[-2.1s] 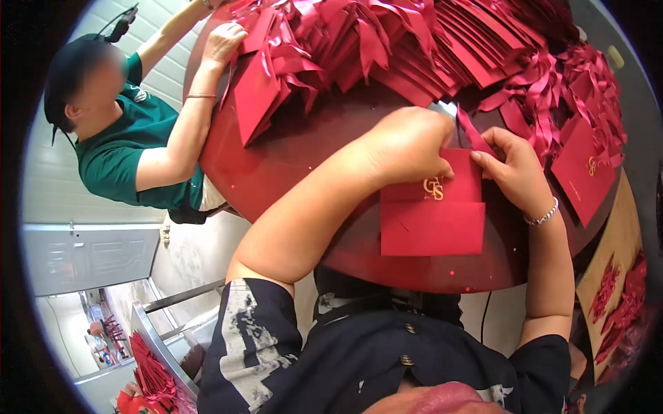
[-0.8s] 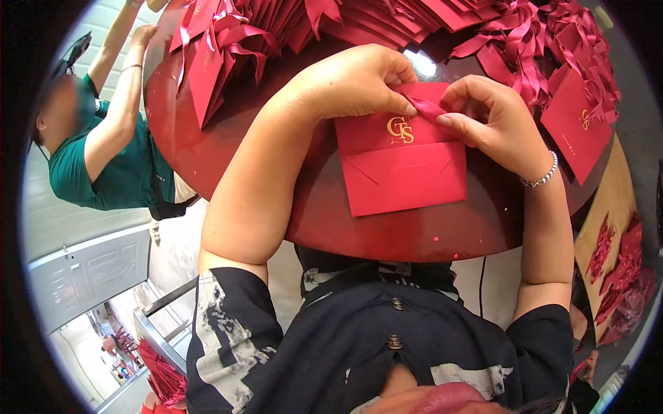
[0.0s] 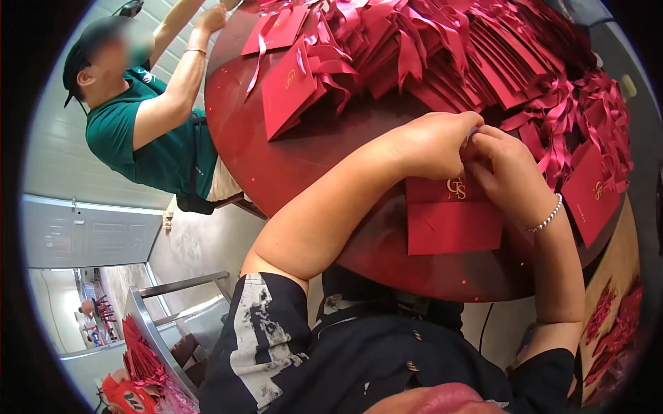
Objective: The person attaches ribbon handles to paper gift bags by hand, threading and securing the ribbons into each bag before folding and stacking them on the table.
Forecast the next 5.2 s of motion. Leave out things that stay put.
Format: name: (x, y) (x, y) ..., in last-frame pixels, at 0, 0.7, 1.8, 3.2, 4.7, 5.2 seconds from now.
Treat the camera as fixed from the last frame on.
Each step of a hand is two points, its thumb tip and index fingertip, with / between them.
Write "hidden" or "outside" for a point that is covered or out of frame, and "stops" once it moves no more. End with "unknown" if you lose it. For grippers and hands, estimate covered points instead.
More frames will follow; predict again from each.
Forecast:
red paper gift bag with gold logo: (454, 205) (474, 186) (482, 195) (475, 191) (476, 189) (471, 194)
red satin ribbon: (469, 143) (487, 142) (493, 142) (469, 146) (461, 141) (460, 146)
left hand: (457, 166)/(477, 126) (447, 152)/(454, 125) (447, 160)/(455, 145) (459, 144)/(454, 145) (451, 144)/(452, 143) (454, 146)/(446, 147)
right hand: (474, 163)/(474, 155) (491, 145)/(496, 146) (495, 145)/(501, 149) (478, 152)/(469, 142) (469, 147)/(472, 142) (466, 151)/(469, 147)

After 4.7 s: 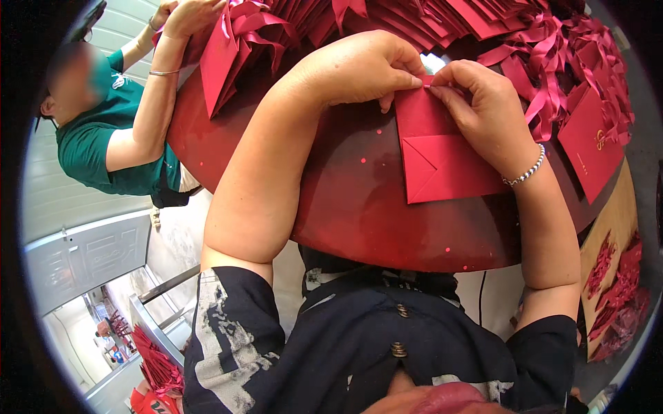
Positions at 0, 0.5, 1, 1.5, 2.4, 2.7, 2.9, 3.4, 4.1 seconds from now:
red paper gift bag with gold logo: (454, 137) (448, 144) (451, 145) (450, 126) (462, 132) (459, 153) (456, 168) (453, 187) (437, 180)
red satin ribbon: (429, 82) (428, 87) (433, 87) (432, 70) (458, 104) (463, 130) (462, 153) (472, 168) (456, 181)
left hand: (417, 85)/(419, 85) (420, 88)/(412, 90) (425, 88)/(421, 85) (416, 71)/(412, 74) (428, 89)/(427, 73) (433, 100)/(431, 85) (432, 115)/(434, 98) (442, 138)/(449, 119) (428, 132)/(439, 118)
right hand: (440, 88)/(442, 82) (436, 92)/(438, 87) (440, 94)/(443, 92) (439, 88)/(441, 79) (452, 79)/(454, 65) (457, 83)/(457, 81) (454, 99)/(449, 97) (464, 130)/(450, 123) (450, 107)/(446, 109)

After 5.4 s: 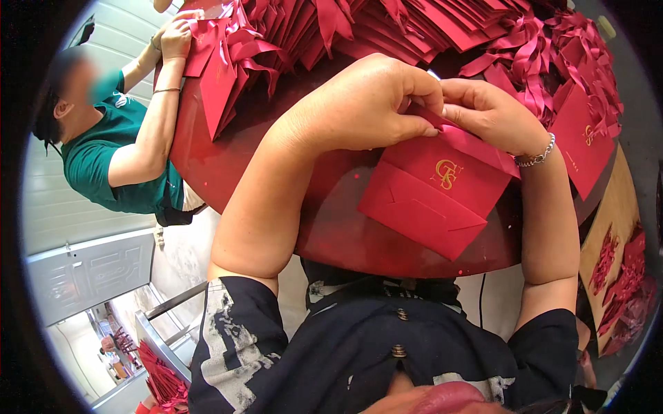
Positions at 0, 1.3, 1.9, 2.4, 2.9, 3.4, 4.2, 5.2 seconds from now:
red paper gift bag with gold logo: (435, 184) (440, 156) (433, 134) (425, 137) (416, 132) (421, 140) (413, 147) (409, 163)
red satin ribbon: (479, 150) (471, 132) (433, 82) (469, 115) (430, 147) (444, 156) (470, 81) (456, 159)
left hand: (426, 132)/(429, 115) (421, 114)/(413, 98) (398, 103)/(390, 88) (383, 111)/(373, 91) (384, 75)/(394, 54) (430, 109)/(435, 71) (420, 110)/(419, 84) (413, 120)/(411, 109)
right hand: (435, 104)/(422, 104) (457, 58)/(469, 52) (451, 76)/(461, 87) (521, 129)/(524, 111) (479, 154)/(468, 128) (463, 158)/(452, 140) (509, 62)/(499, 36) (451, 101)/(448, 98)

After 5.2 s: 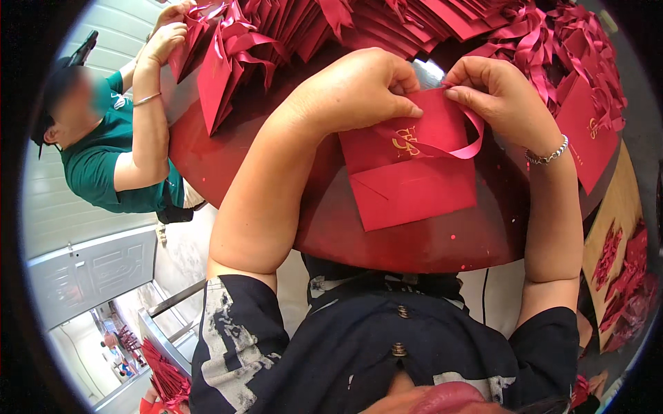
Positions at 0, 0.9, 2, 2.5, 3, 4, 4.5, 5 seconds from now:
red satin ribbon: (456, 153) (439, 136) (432, 139) (431, 141) (429, 145) (417, 133) (423, 127) (440, 130)
left hand: (412, 113)/(409, 102) (412, 84)/(417, 92) (413, 84)/(414, 93) (414, 85)/(413, 94) (418, 93)/(414, 97) (419, 94)/(423, 92) (414, 81)/(413, 76) (419, 95)/(422, 82)
right hand: (450, 94)/(448, 91) (449, 89)/(456, 90) (443, 91)/(443, 85) (439, 90)/(444, 87) (440, 93)/(444, 90) (443, 100)/(439, 97) (434, 93)/(433, 87) (439, 83)/(442, 70)

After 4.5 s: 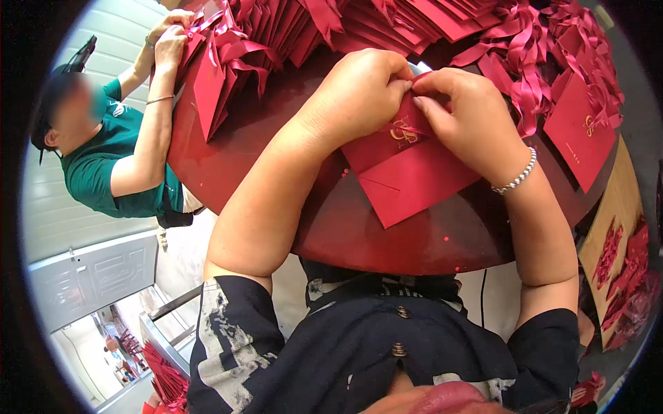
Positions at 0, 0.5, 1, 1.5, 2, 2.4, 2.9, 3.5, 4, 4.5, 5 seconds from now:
red paper gift bag with gold logo: (412, 155) (412, 154) (410, 156) (401, 172) (393, 193) (397, 196) (400, 191) (395, 203) (381, 205) (376, 209) (399, 170)
red satin ribbon: (414, 130) (432, 133) (430, 139) (456, 173) (446, 214) (420, 215) (423, 209) (416, 227) (400, 232) (374, 207) (403, 131)
left hand: (404, 84)/(404, 80) (410, 99)/(413, 86) (412, 110)/(413, 94) (424, 127)/(427, 109) (429, 162)/(439, 144) (418, 163)/(433, 148) (423, 148)/(437, 136) (421, 164)/(431, 151) (407, 166)/(415, 154) (390, 165)/(390, 149) (415, 109)/(415, 112)
right hand: (424, 96)/(424, 90) (430, 86)/(432, 73) (428, 97)/(434, 84) (439, 81)/(435, 102) (457, 158)/(437, 151) (449, 162)/(445, 153) (452, 144)/(453, 132) (452, 172)/(444, 159) (433, 163)/(429, 155) (426, 125)/(421, 120) (449, 79)/(450, 81)

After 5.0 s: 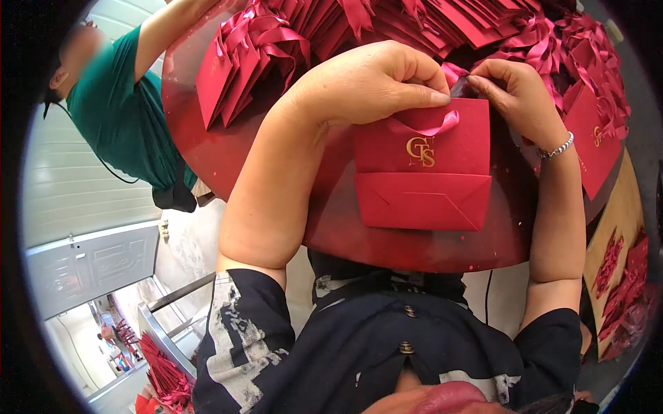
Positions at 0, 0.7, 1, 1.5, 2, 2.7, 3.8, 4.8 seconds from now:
red paper gift bag with gold logo: (423, 166) (423, 184) (424, 168) (415, 197) (415, 197) (427, 161) (453, 168) (447, 185)
red satin ribbon: (427, 128) (433, 139) (429, 124) (416, 154) (413, 150) (452, 116) (467, 117) (478, 149)
left hand: (443, 107)/(441, 109) (449, 131)/(443, 128) (445, 106)/(442, 111) (422, 59)/(424, 66) (404, 92)/(389, 83) (435, 65)/(426, 68) (439, 105)/(440, 90) (485, 133)/(465, 120)
right hand: (471, 81)/(472, 83) (500, 77)/(503, 77) (488, 69)/(488, 62) (459, 125)/(462, 124) (425, 120)/(427, 106) (439, 85)/(426, 84) (456, 79)/(456, 93) (450, 78)/(456, 94)

